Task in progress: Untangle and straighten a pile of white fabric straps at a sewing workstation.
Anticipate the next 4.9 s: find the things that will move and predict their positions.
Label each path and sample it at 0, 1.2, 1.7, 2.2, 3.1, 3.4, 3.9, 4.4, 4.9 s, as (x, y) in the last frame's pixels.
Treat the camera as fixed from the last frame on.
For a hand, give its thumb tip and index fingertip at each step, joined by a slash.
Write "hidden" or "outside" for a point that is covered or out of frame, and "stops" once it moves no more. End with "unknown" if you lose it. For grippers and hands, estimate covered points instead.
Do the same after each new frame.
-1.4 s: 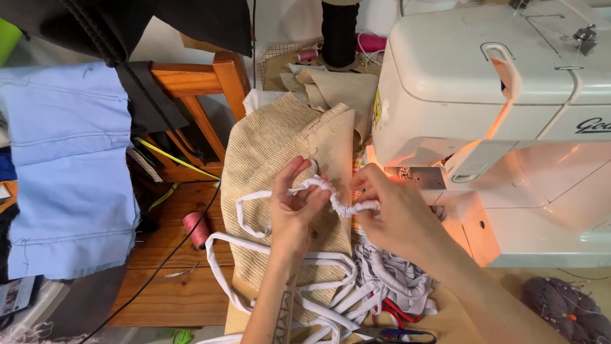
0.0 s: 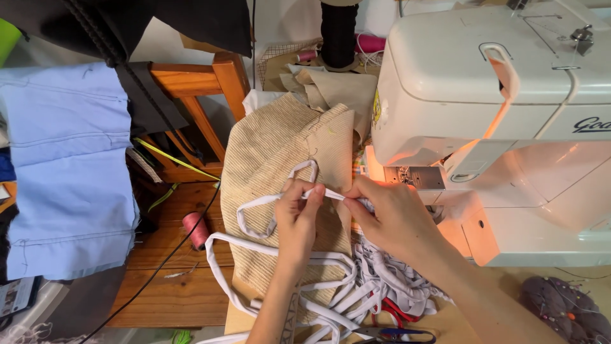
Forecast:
white fabric strap: (332, 195) (330, 205) (338, 204) (330, 205) (337, 205) (335, 206) (335, 209) (332, 210) (334, 189)
left hand: (319, 183)/(321, 200) (276, 179)/(282, 192) (315, 191)/(307, 199) (275, 182)/(276, 200) (319, 185)/(318, 204) (306, 186)/(309, 209) (294, 183)/(300, 193) (291, 186)/(297, 200) (283, 176)/(289, 191)
right hand: (350, 204)/(354, 205) (366, 200)/(376, 202) (339, 215)/(336, 198) (356, 208)/(360, 203) (350, 211)/(351, 207) (354, 215)/(355, 209) (357, 211)/(361, 204) (368, 213)/(376, 213) (367, 214)/(376, 208)

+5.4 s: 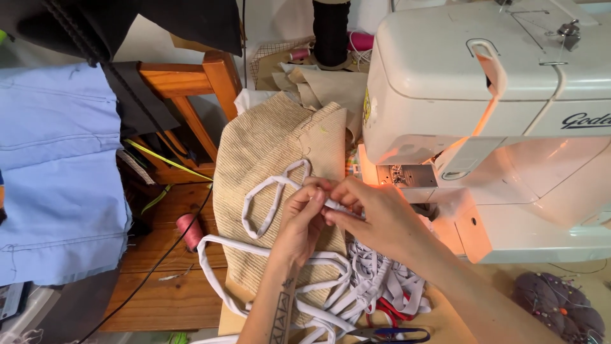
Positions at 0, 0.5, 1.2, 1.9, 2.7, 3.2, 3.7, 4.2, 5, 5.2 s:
white fabric strap: (334, 204) (322, 196) (333, 198) (320, 198) (326, 215) (337, 197) (338, 202) (330, 206) (314, 202) (316, 206)
left hand: (320, 190)/(321, 202) (295, 179)/(302, 209) (336, 198)/(345, 193) (283, 179)/(290, 202) (282, 189)/(288, 208) (341, 202)/(340, 188) (352, 212)/(335, 197) (319, 215)/(315, 215) (280, 175)/(281, 204) (285, 177)/(279, 210)
right hand: (332, 216)/(331, 200) (355, 206)/(359, 200) (345, 196)/(346, 197) (360, 206)/(364, 203) (363, 205)/(365, 205) (351, 204)/(359, 196) (353, 206)/(355, 197) (363, 204)/(362, 201) (352, 206)/(349, 205) (356, 207)/(352, 203)

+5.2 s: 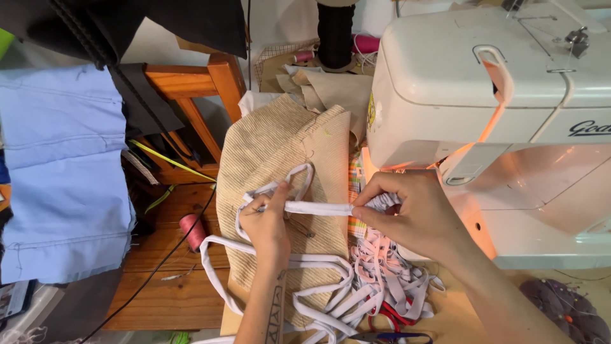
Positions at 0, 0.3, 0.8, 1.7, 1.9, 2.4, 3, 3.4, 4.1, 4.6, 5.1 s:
white fabric strap: (320, 208) (313, 207) (319, 195) (322, 215) (326, 208) (323, 202) (314, 198) (312, 198) (319, 209) (323, 190) (328, 206)
left hand: (289, 180)/(283, 212) (268, 182)/(266, 209) (298, 187)/(307, 206) (284, 184)/(287, 215) (290, 180)/(290, 197) (338, 199)/(325, 226) (280, 182)/(286, 210) (274, 180)/(277, 204) (303, 189)/(330, 202) (290, 178)/(297, 201) (318, 193)/(325, 188)
right hand: (360, 211)/(356, 207) (361, 204)/(362, 198) (341, 208)/(336, 204) (360, 206)/(361, 201) (358, 203)/(359, 195) (353, 206)/(352, 197) (361, 205)/(363, 198) (363, 205)/(361, 198) (339, 222)/(333, 187) (361, 196)/(367, 202) (348, 198)/(337, 193)

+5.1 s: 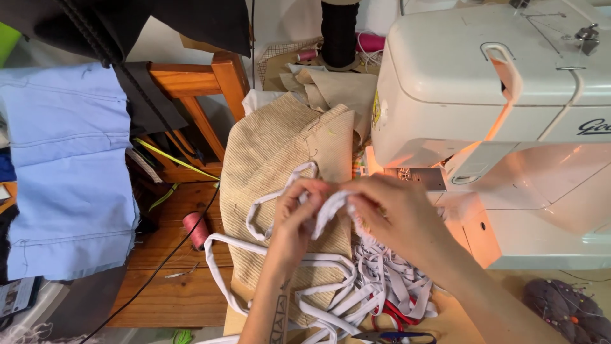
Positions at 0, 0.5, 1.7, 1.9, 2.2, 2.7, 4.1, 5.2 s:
white fabric strap: (332, 204) (334, 192) (346, 199) (339, 192) (335, 189) (340, 191) (326, 201) (326, 195)
left hand: (322, 191)/(328, 186) (318, 189)/(297, 169) (352, 202)/(351, 192) (326, 188)/(329, 190) (308, 182)/(312, 189) (318, 188)/(322, 166) (274, 182)/(282, 185) (286, 181)/(293, 188)
right hand: (352, 197)/(341, 191) (366, 216)/(361, 189) (351, 199)/(348, 196) (353, 198)/(348, 197) (350, 196)/(352, 197) (349, 200)/(349, 185) (359, 204)/(363, 207) (356, 204)/(356, 204)

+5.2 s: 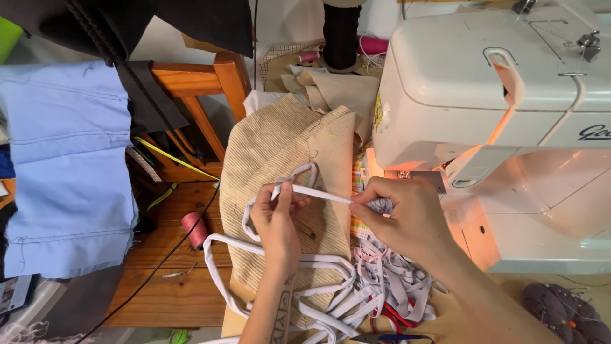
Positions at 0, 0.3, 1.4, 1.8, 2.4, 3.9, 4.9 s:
white fabric strap: (327, 196) (342, 192) (328, 195) (321, 197) (314, 191) (317, 198) (332, 202)
left hand: (287, 181)/(293, 188) (326, 188)/(315, 159) (302, 181)/(316, 199) (281, 181)/(295, 197) (252, 180)/(265, 177) (293, 188)/(303, 191) (296, 192)/(292, 204)
right hand: (356, 204)/(356, 205) (362, 196)/(364, 197) (351, 201)/(352, 201) (357, 205)/(357, 203) (362, 196)/(355, 189) (344, 212)/(333, 175) (345, 202)/(353, 189)

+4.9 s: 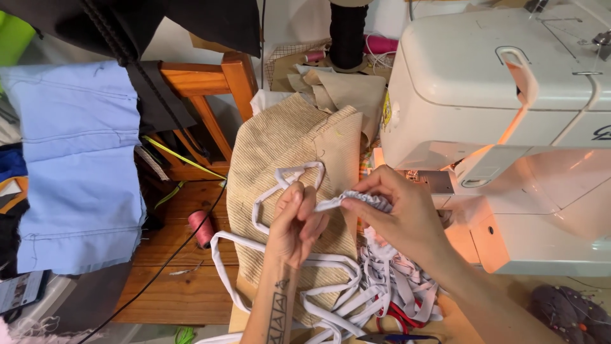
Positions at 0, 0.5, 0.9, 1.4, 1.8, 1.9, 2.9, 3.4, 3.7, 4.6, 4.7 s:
white fabric strap: (336, 202) (328, 203) (330, 203) (349, 189) (331, 188) (330, 194) (343, 200) (342, 197) (329, 191) stops
left hand: (300, 191)/(296, 203) (279, 184)/(287, 204) (264, 181)/(273, 202) (329, 192)/(340, 200) (277, 179)/(285, 192) (276, 179)/(284, 193) (331, 195)/(342, 212) (326, 190)/(333, 212) (281, 178)/(296, 198) (277, 180)/(286, 192) (285, 180)/(291, 196)
right hand: (349, 202)/(357, 189) (363, 197)/(376, 195) (367, 194)/(379, 195) (358, 192)/(366, 185) (362, 197)/(364, 186) (356, 199)/(356, 192) (340, 219)/(332, 184) (356, 203)/(354, 201) (359, 199)/(358, 200) (354, 204)/(356, 186) (352, 205)/(357, 188)

